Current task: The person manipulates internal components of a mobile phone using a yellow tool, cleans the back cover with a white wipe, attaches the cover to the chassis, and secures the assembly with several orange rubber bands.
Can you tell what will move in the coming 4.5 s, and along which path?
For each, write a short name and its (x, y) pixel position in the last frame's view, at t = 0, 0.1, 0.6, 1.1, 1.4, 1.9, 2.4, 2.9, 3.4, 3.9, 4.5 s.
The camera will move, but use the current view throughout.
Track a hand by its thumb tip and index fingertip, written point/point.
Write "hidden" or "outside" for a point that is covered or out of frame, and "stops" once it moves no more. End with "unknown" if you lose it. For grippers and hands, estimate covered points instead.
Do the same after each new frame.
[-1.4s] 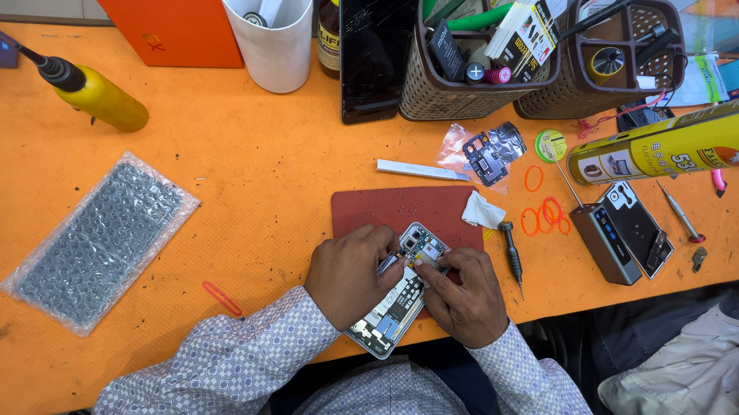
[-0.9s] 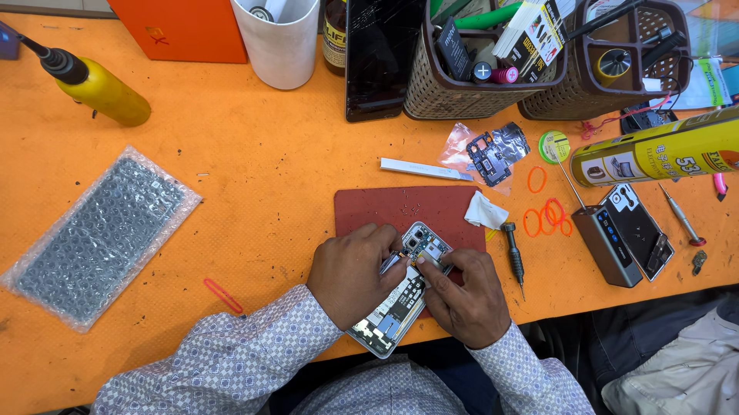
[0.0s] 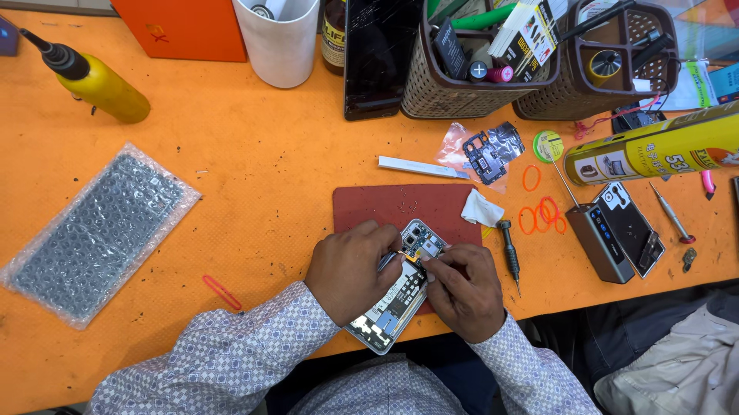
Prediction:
phone flex ribbon cable with yellow connector: (404, 258) (405, 257) (412, 260) (412, 263) (411, 263) (412, 262) (412, 263) (411, 260) (409, 270) stops
left hand: (402, 262)/(392, 252) (399, 262)/(393, 254) (404, 274)/(404, 258) (406, 273)/(398, 265) (408, 277)/(400, 267) (407, 274)/(397, 267) (407, 276)/(399, 266) (409, 280)/(392, 275) (409, 287)/(401, 263) stops
right hand: (432, 275)/(428, 257) (433, 275)/(427, 256) (432, 273)/(427, 256) (431, 278)/(422, 257) (430, 279)/(419, 256) (428, 281)/(419, 256) (426, 283)/(418, 257) (453, 282)/(448, 270) (440, 294)/(433, 272) (441, 291)/(437, 274) (434, 291)/(433, 275)

